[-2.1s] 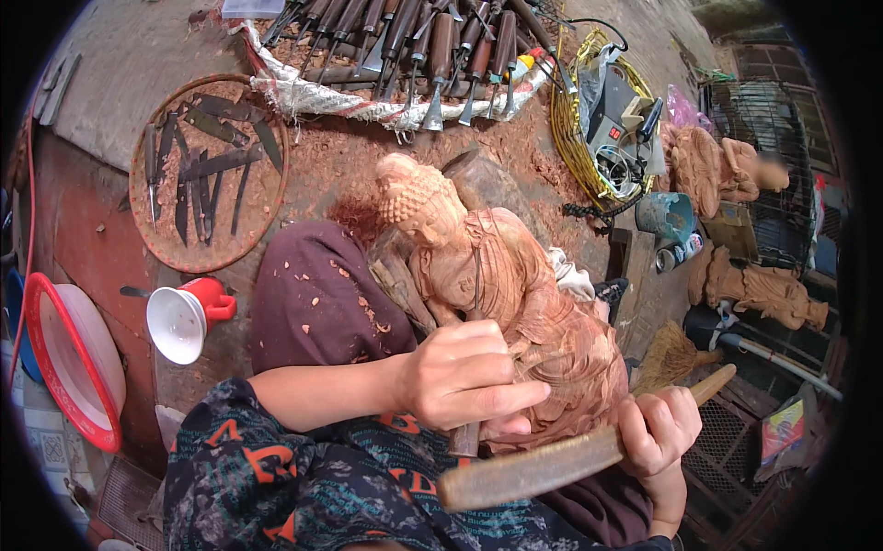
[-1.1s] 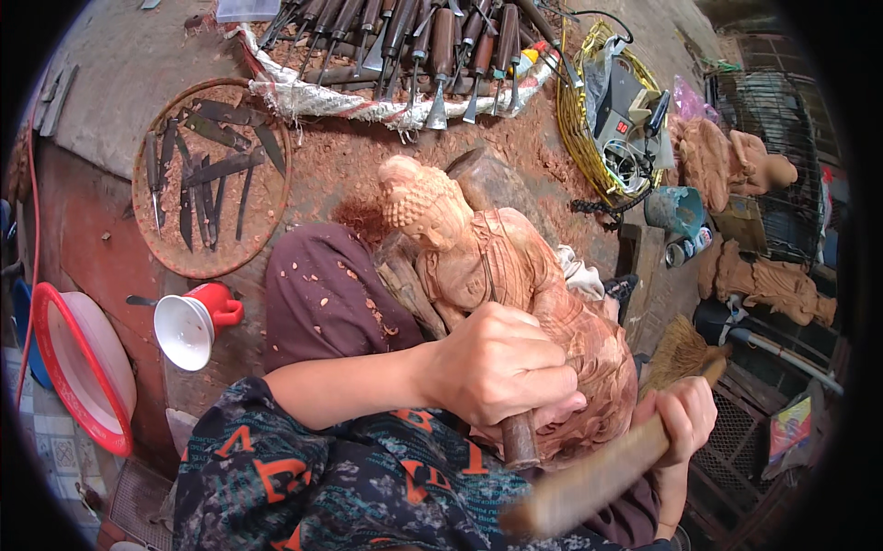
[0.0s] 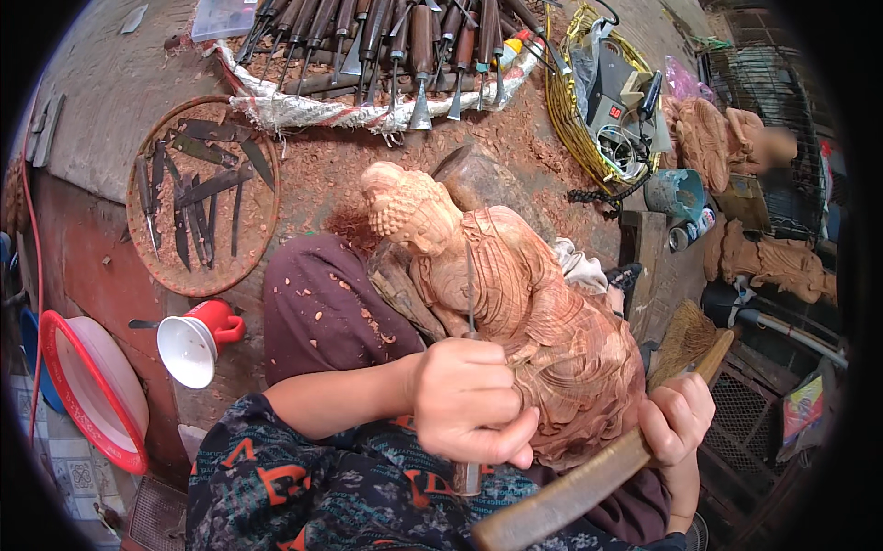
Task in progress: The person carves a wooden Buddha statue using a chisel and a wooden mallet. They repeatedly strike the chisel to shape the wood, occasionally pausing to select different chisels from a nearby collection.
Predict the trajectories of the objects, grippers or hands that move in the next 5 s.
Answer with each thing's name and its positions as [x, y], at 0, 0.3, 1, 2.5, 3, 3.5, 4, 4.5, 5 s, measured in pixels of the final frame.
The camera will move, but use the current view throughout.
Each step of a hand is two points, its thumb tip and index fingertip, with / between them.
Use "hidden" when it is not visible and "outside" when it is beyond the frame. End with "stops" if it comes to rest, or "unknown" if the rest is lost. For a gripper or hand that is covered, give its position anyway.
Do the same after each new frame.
flat wooden mallet with holes: [621, 461] [612, 461] [588, 453] [565, 441] [564, 439] [564, 441] [564, 436] [571, 443] [571, 441]
narrow chisel with dark wooden handle: [469, 375] [466, 371] [445, 396] [387, 261] [387, 342] [460, 364] [380, 276] [492, 371] [475, 358]
left hand: [530, 462]/[531, 415] [525, 451]/[527, 402] [509, 428]/[502, 399] [447, 284]/[416, 261] [448, 316]/[419, 311] [480, 326]/[485, 332] [430, 296]/[418, 235] [545, 440]/[523, 426] [529, 436]/[497, 422]
right hand: [633, 403]/[638, 402] [628, 402]/[631, 404] [606, 415]/[609, 408] [562, 434]/[560, 422] [566, 432]/[565, 424] [565, 433]/[562, 423] [569, 443]/[558, 414] [579, 442]/[560, 415] [580, 443]/[560, 414]

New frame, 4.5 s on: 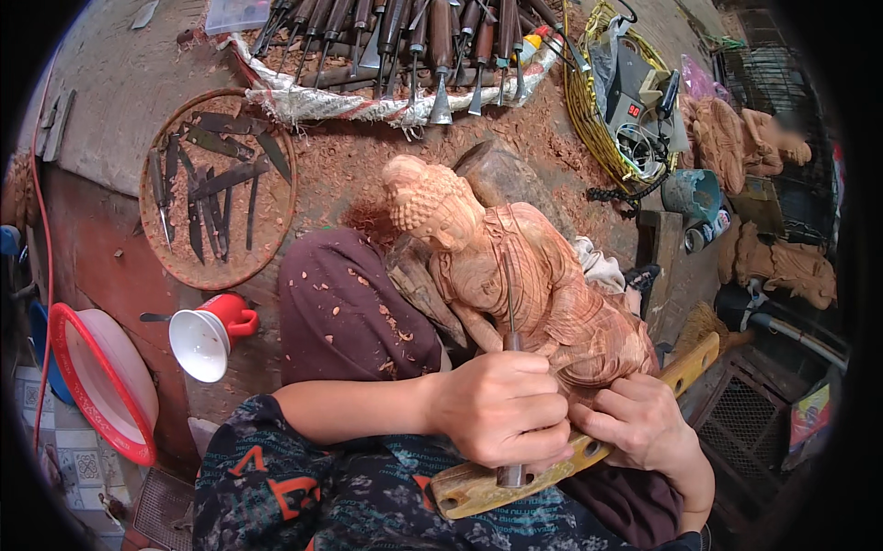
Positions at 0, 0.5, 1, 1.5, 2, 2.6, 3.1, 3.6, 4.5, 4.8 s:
flat wooden mallet with holes: [586, 444] [586, 441] [587, 441] [583, 440] [583, 435] [586, 436] [587, 436] [589, 441] [629, 376] [628, 370]
narrow chisel with dark wooden handle: [512, 369] [495, 356] [479, 365] [447, 348] [602, 288] [591, 316] [587, 269] [572, 330] [349, 1] hidden
left hand: [562, 441]/[541, 426] [547, 436]/[516, 422] [534, 433]/[493, 409] [525, 392]/[503, 366] [676, 302]/[640, 298] [657, 343]/[645, 317] [664, 317]/[674, 275] [632, 354]/[650, 306] [345, 13]/outside outside
right hand: [594, 443]/[576, 416] [594, 444]/[576, 414] [594, 444]/[574, 414] [589, 441]/[577, 416] [583, 446]/[577, 412] [596, 436]/[577, 410] [589, 443]/[580, 409] [586, 442]/[577, 413] [644, 388]/[665, 362] [639, 387]/[660, 359]

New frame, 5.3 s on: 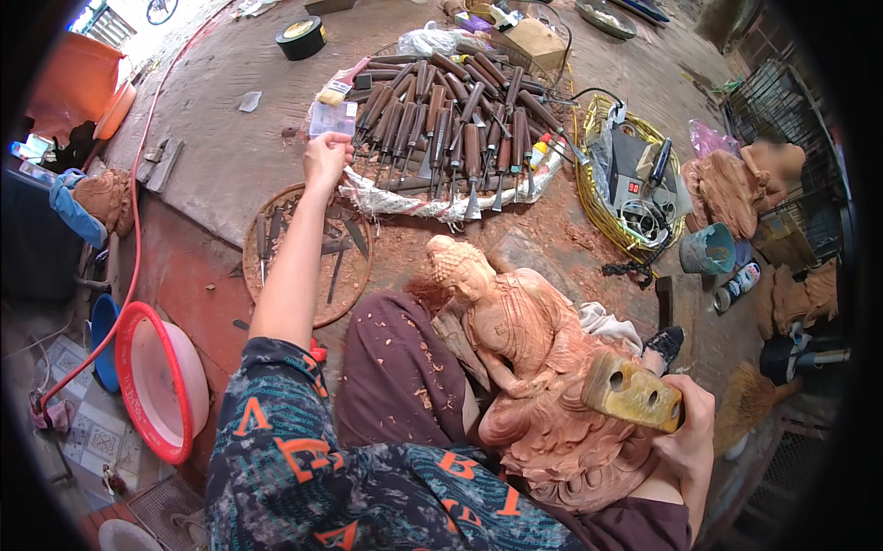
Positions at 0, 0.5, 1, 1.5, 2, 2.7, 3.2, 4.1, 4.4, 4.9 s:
flat wooden mallet with holes: [633, 394] [645, 366] [642, 365] stops
left hand: [339, 142]/[348, 139] [362, 173]/[364, 163] [357, 165]/[354, 159] [353, 162]/[355, 156] [473, 163]/[478, 157] [480, 184]/[480, 186] [485, 186]/[482, 187] [490, 185]/[491, 182] stops
right hand: [646, 425]/[661, 387] [636, 409]/[664, 374] [633, 412]/[660, 379] [631, 414]/[656, 376] stops

